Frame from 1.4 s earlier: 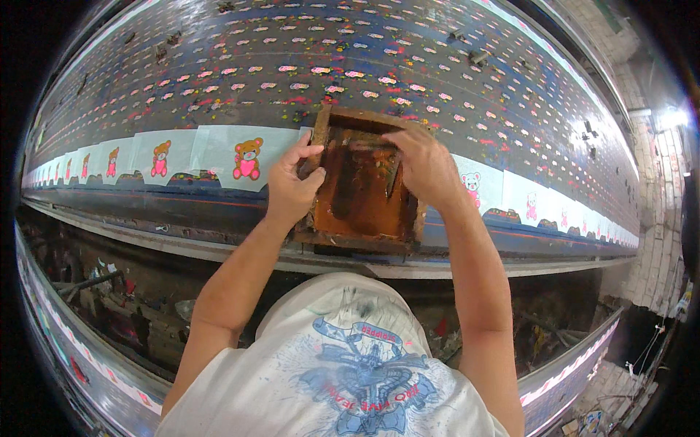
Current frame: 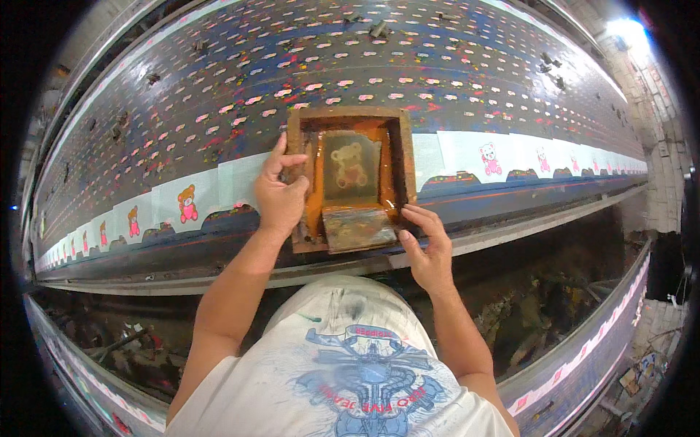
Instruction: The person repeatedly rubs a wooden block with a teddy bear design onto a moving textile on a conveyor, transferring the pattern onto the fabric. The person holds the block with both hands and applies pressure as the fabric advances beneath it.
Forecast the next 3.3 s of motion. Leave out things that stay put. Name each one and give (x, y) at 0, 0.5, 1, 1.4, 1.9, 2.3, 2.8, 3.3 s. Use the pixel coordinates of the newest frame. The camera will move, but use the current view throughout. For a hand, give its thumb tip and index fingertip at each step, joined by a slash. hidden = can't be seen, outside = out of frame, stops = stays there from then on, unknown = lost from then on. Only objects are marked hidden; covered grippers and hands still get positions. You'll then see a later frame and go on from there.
wooden screen printing frame with teddy bear stencil: (352, 178) (395, 176) (391, 176) (394, 173) (397, 174) (400, 175) (428, 169) (488, 166)
small wooden squeegee: (359, 229) (403, 223) (402, 224) (406, 189) (400, 160) (405, 219) (433, 218) (490, 206)
left hand: (302, 178)/(304, 160) (341, 178)/(342, 160) (346, 179)/(346, 166) (350, 177)/(349, 171) (357, 177)/(357, 174) (356, 174)/(358, 171) (379, 166)/(380, 158) (442, 164)/(443, 154)
right hand: (399, 234)/(404, 212) (446, 231)/(448, 210) (418, 242)/(407, 221) (435, 192)/(416, 178) (429, 176)/(401, 160) (425, 237)/(403, 218) (470, 225)/(473, 204) (522, 217)/(526, 200)

